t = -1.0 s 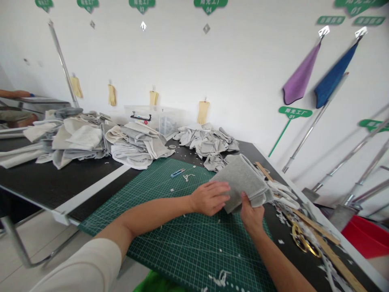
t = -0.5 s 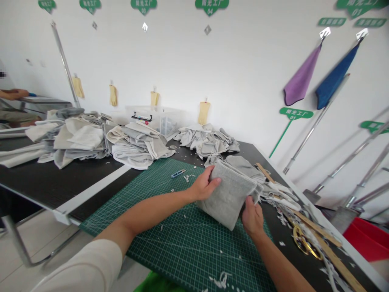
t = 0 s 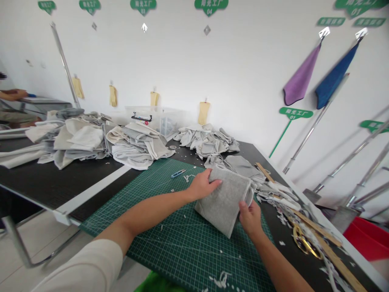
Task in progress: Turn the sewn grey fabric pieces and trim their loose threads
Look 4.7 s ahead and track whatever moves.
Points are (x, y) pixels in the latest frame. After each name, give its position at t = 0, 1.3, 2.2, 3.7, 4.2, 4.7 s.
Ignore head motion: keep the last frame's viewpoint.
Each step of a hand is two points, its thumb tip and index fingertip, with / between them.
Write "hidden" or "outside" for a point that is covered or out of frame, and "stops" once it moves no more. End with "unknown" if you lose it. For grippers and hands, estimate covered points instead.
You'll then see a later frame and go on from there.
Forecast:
folded grey fabric piece: (224, 200) (235, 180) (168, 123) (144, 128) stops
left hand: (221, 182)/(217, 174) (219, 184)/(220, 183) (167, 135)/(163, 137) (181, 172)/(178, 172) stops
right hand: (239, 199)/(236, 200) (229, 197)/(226, 198) (223, 202)/(218, 206) (238, 173)/(240, 174) (238, 171)/(238, 176) unknown

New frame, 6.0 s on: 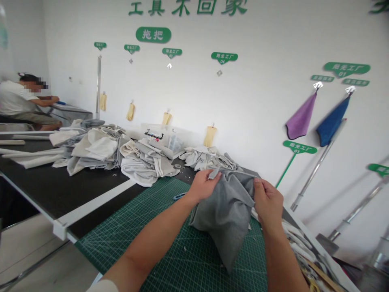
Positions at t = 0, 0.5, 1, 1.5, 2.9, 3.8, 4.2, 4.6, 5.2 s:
sewn grey fabric piece: (225, 213) (212, 215) (213, 213) (224, 215) (246, 197) (234, 173) (250, 174) (244, 174) (249, 192)
left hand: (221, 174)/(221, 181) (210, 167)/(212, 173) (210, 153)/(213, 158) (211, 147)/(212, 158) (227, 143)/(220, 140) (210, 106)/(210, 108) (216, 98)/(214, 97) (215, 95)/(212, 102) (214, 114)/(212, 121)
right hand: (256, 180)/(251, 183) (247, 196)/(241, 195) (246, 207)/(238, 205) (259, 197)/(255, 198) (300, 128)/(299, 135) (280, 145)/(287, 150) (311, 122)/(325, 120) (309, 137)/(318, 140) (309, 137)/(318, 154)

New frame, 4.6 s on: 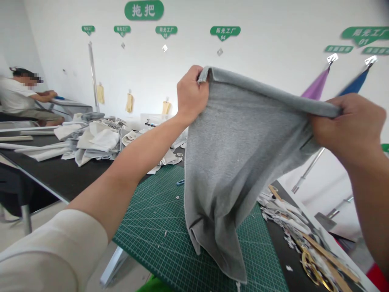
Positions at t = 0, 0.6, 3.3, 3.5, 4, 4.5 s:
sewn grey fabric piece: (240, 154) (245, 171) (233, 205) (230, 206) (231, 209) (230, 209)
left hand: (208, 70)/(206, 79) (210, 94)/(207, 102) (234, 132)/(237, 142) (245, 137)/(248, 146) (250, 146)/(250, 155) (248, 145)/(247, 160)
right hand: (310, 112)/(320, 114) (309, 111)/(318, 130) (267, 145)/(252, 147) (258, 142)/(244, 140) (256, 142)/(241, 138) (253, 143)/(238, 144)

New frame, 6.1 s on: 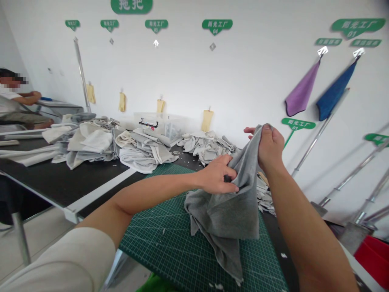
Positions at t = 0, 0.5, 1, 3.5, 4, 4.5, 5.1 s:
sewn grey fabric piece: (230, 203) (232, 197) (228, 176) (236, 147) (228, 172) (223, 195) (219, 210)
left hand: (240, 193)/(230, 186) (215, 163)/(211, 162) (219, 105)/(219, 107) (226, 81)/(227, 89) (217, 125)/(221, 123) (202, 176)/(209, 176) (188, 211)/(188, 210)
right hand: (269, 124)/(251, 131) (272, 127)/(263, 136) (278, 111)/(276, 122) (295, 73)/(292, 83) (265, 126)/(271, 128) (250, 189)/(252, 189) (241, 238)/(244, 240)

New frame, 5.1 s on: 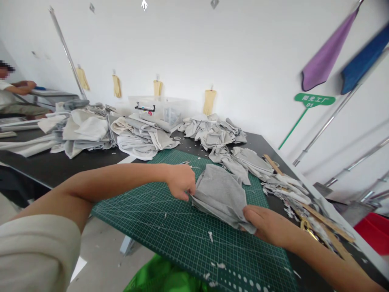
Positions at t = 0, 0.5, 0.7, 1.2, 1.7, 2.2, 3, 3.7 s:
sewn grey fabric piece: (222, 196) (228, 169) (236, 154) (227, 181) (221, 199) (222, 206) (219, 208) (219, 205)
left hand: (187, 198)/(187, 197) (223, 119)/(219, 124) (228, 93)/(226, 100) (212, 147)/(212, 148) unknown
right hand: (246, 225)/(249, 227) (256, 142)/(263, 144) (276, 106)/(284, 110) (255, 162)/(260, 163) (235, 233)/(240, 234) (243, 215)/(243, 216) (236, 177)/(239, 176) (239, 177)/(240, 177)

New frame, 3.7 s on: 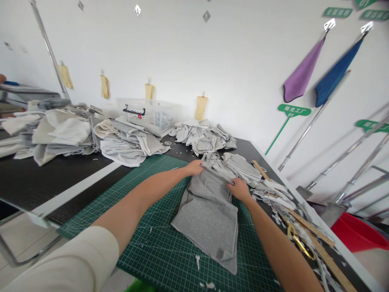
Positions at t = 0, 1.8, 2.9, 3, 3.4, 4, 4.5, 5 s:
sewn grey fabric piece: (208, 215) (237, 156) (214, 224) (212, 215) (209, 209) stops
left hand: (203, 168)/(203, 168) (216, 131)/(214, 129) (195, 199)/(195, 195) (195, 187)/(195, 185) (195, 182)/(194, 180) (206, 204)/(208, 190) (205, 206)/(207, 191) (202, 194)/(202, 183)
right hand: (229, 184)/(229, 184) (270, 148)/(274, 146) (239, 207)/(240, 207) (233, 195)/(234, 196) (225, 190)/(227, 193) (210, 202)/(210, 190) (205, 208)/(209, 192) (211, 205)/(213, 191)

